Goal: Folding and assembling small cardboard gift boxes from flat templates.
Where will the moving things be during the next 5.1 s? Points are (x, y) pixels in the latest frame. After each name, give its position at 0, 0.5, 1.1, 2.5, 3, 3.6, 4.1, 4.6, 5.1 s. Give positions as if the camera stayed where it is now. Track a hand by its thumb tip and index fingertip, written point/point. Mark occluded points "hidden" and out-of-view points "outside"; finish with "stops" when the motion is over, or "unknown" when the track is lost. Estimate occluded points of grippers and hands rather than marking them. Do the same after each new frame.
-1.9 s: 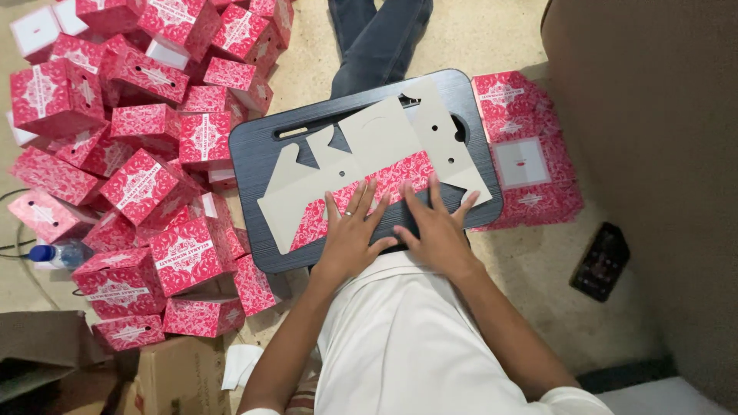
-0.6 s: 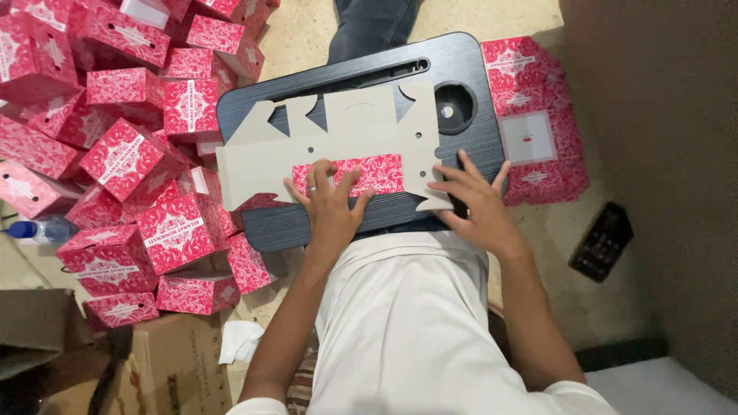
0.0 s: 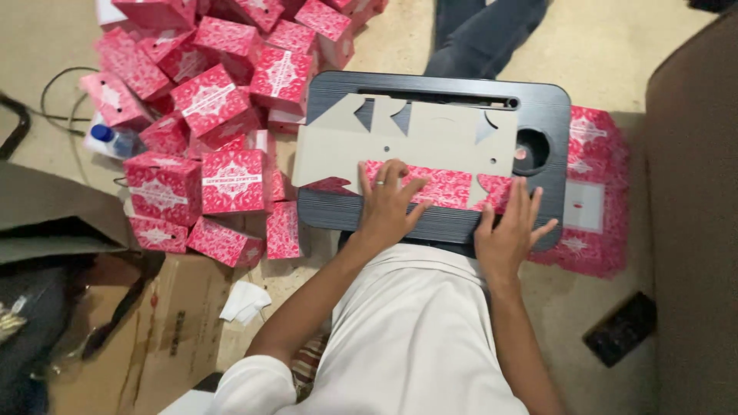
pink patterned cardboard gift box template: (409, 150) (413, 156) (456, 121) (501, 153) (491, 143) (463, 150) (447, 155) stops
left hand: (429, 205)/(423, 184) (384, 211)/(389, 201) (360, 182)/(355, 177) (416, 190)/(411, 220) (409, 183)/(406, 213) (420, 187)/(418, 211) (429, 196)/(427, 214) (410, 191)/(408, 202) (433, 201)/(429, 213)
right hand: (485, 210)/(515, 180) (499, 206)/(521, 195) (589, 151)/(587, 150) (441, 198)/(442, 207) (461, 186)/(467, 194) (450, 193)/(434, 207) (445, 197)/(436, 220) (451, 194)/(441, 215) (441, 200)/(435, 223)

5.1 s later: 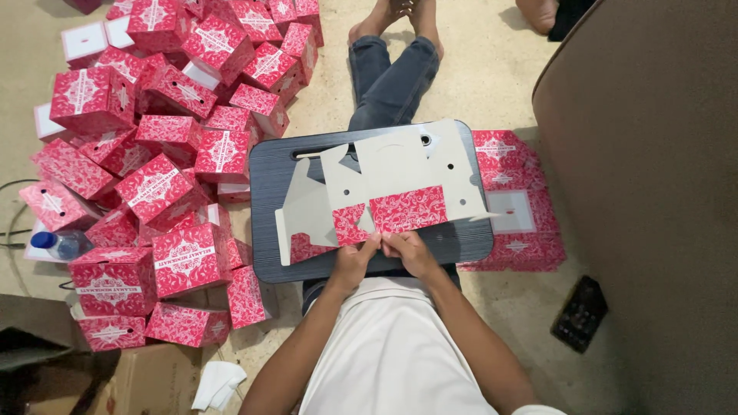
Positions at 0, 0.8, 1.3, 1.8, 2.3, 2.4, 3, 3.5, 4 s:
pink patterned cardboard gift box template: (381, 190) (355, 189) (332, 193) (327, 190) (355, 186) (369, 188) (367, 182) (372, 180) (374, 180)
left hand: (378, 235)/(378, 247) (361, 228)/(367, 236) (354, 228)/(360, 244) (374, 234)/(376, 247) (374, 245)/(370, 258) (374, 250)/(371, 256) (363, 224)/(363, 200) (360, 231)/(371, 203) (383, 243)/(377, 214)
right hand: (384, 232)/(385, 254) (399, 219)/(392, 241) (395, 225)/(391, 242) (381, 234)/(381, 254) (431, 210)/(428, 203) (431, 201)/(427, 187) (410, 231)/(422, 249) (389, 257)/(389, 251) (399, 238)/(398, 231)

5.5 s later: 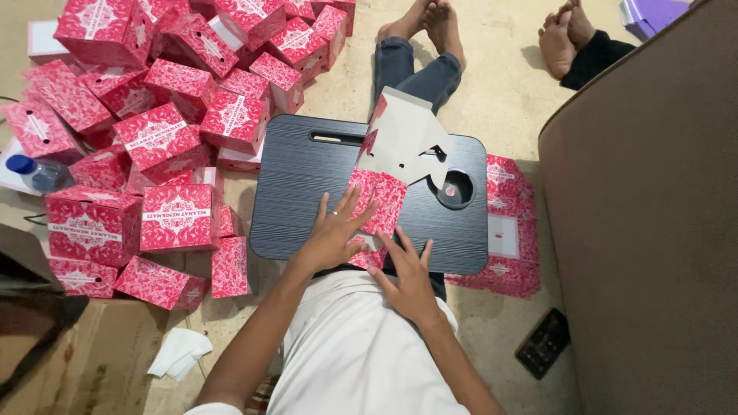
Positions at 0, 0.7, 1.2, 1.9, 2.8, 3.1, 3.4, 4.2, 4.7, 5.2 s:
pink patterned cardboard gift box template: (390, 175) (390, 178) (391, 191) (376, 197) (373, 197) (374, 199) (370, 201) stops
left hand: (367, 249)/(377, 205) (368, 250)/(378, 215) (320, 207)/(342, 188) (380, 232)/(380, 199) (370, 218)/(365, 197) (393, 222)/(368, 198) (385, 220)/(367, 196) (367, 225)/(354, 172) (369, 233)/(361, 178) (371, 233)/(362, 180)
right hand: (368, 270)/(377, 234) (384, 219)/(401, 189) (357, 256)/(370, 219) (399, 272)/(406, 217) (396, 229)/(405, 216) (393, 212)/(400, 187) (390, 218)/(394, 196) (435, 257)/(430, 223) (426, 232)/(444, 205) (399, 238)/(421, 217)

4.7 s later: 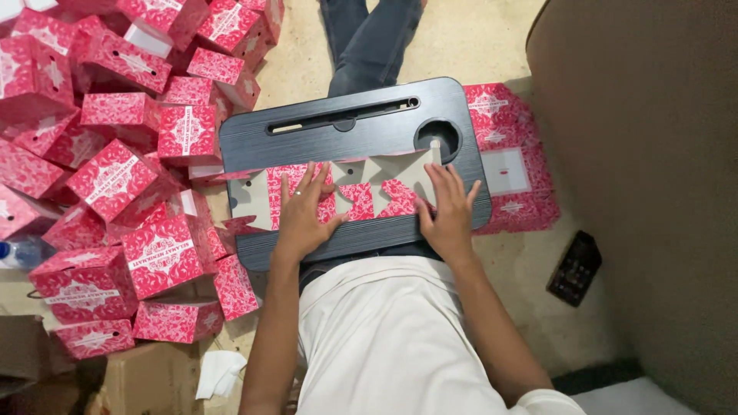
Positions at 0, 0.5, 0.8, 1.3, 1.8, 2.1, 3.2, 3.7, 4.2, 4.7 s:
pink patterned cardboard gift box template: (340, 190) (339, 191) (339, 193) (348, 194) (349, 192) (348, 192) (378, 154) (384, 163) (393, 163) (381, 156)
left hand: (354, 219)/(328, 163) (356, 219)/(330, 165) (356, 220)/(330, 167) (360, 222)/(333, 168) (359, 223)/(341, 186) (359, 221)/(340, 187) (344, 206)/(304, 171) (342, 190)/(337, 185) (349, 195)/(344, 192) (345, 196)/(344, 187)
right hand: (415, 200)/(426, 167) (387, 214)/(405, 186) (418, 208)/(418, 184) (434, 206)/(460, 167) (393, 220)/(424, 177) (416, 203)/(423, 195) (418, 186)/(430, 160) (412, 189)/(432, 163) (396, 183)/(401, 177) (376, 190)/(362, 186)

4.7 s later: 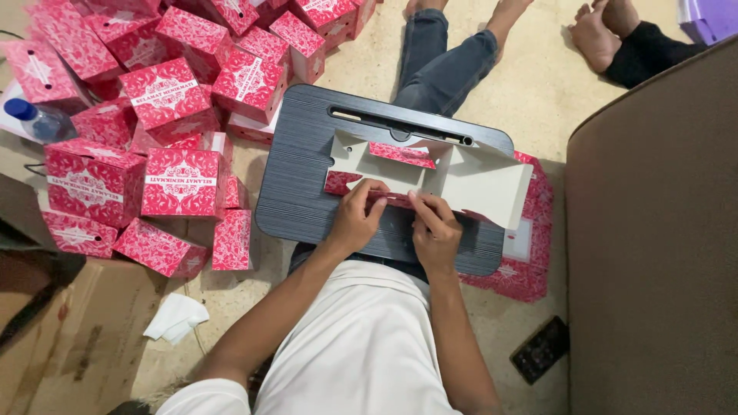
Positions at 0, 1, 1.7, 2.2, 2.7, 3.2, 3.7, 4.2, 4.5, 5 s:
pink patterned cardboard gift box template: (427, 176) (445, 222) (448, 196) (419, 182) (380, 173) (357, 203) (346, 245) (348, 248) (411, 220) (404, 215)
left hand: (385, 198)/(387, 190) (392, 194)/(394, 175) (405, 241)/(431, 232) (417, 292)/(437, 285) (388, 213)/(397, 200) (392, 234)/(393, 224) (377, 260)/(387, 248) (392, 281)/(410, 235) (409, 277)/(419, 228) (425, 262)/(431, 233)
right hand: (417, 204)/(409, 195) (456, 221)/(456, 215) (447, 223)/(449, 216) (468, 218)/(485, 198) (461, 191)/(457, 180) (405, 238)/(413, 229) (409, 251)/(422, 240) (414, 260)/(415, 271) (469, 258)/(458, 268) (462, 267)/(451, 276)

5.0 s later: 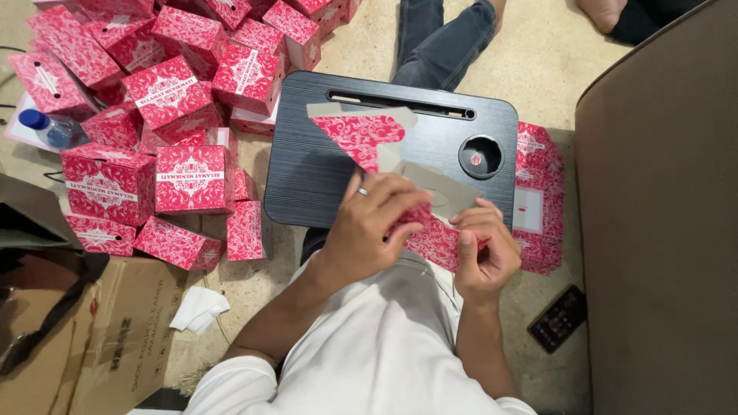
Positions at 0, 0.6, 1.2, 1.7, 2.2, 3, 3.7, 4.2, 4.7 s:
pink patterned cardboard gift box template: (404, 184) (402, 146) (408, 155) (409, 173) (409, 184) (411, 181) (416, 179) (408, 164) (405, 165)
left hand: (427, 228)/(431, 199) (402, 204)/(408, 182) (337, 110)/(335, 103) (395, 161)/(391, 109) (388, 176)/(391, 137) (389, 178)/(392, 139) (390, 185)/(394, 150) (394, 204)/(395, 160) (383, 200)/(389, 178)
right hand: (464, 230)/(455, 241) (409, 215)/(411, 214) (501, 165)/(474, 193) (467, 157)/(490, 124) (458, 175)/(472, 146) (464, 159)/(468, 137) (459, 166)/(465, 143) (423, 203)/(434, 170) (426, 196)/(427, 183)

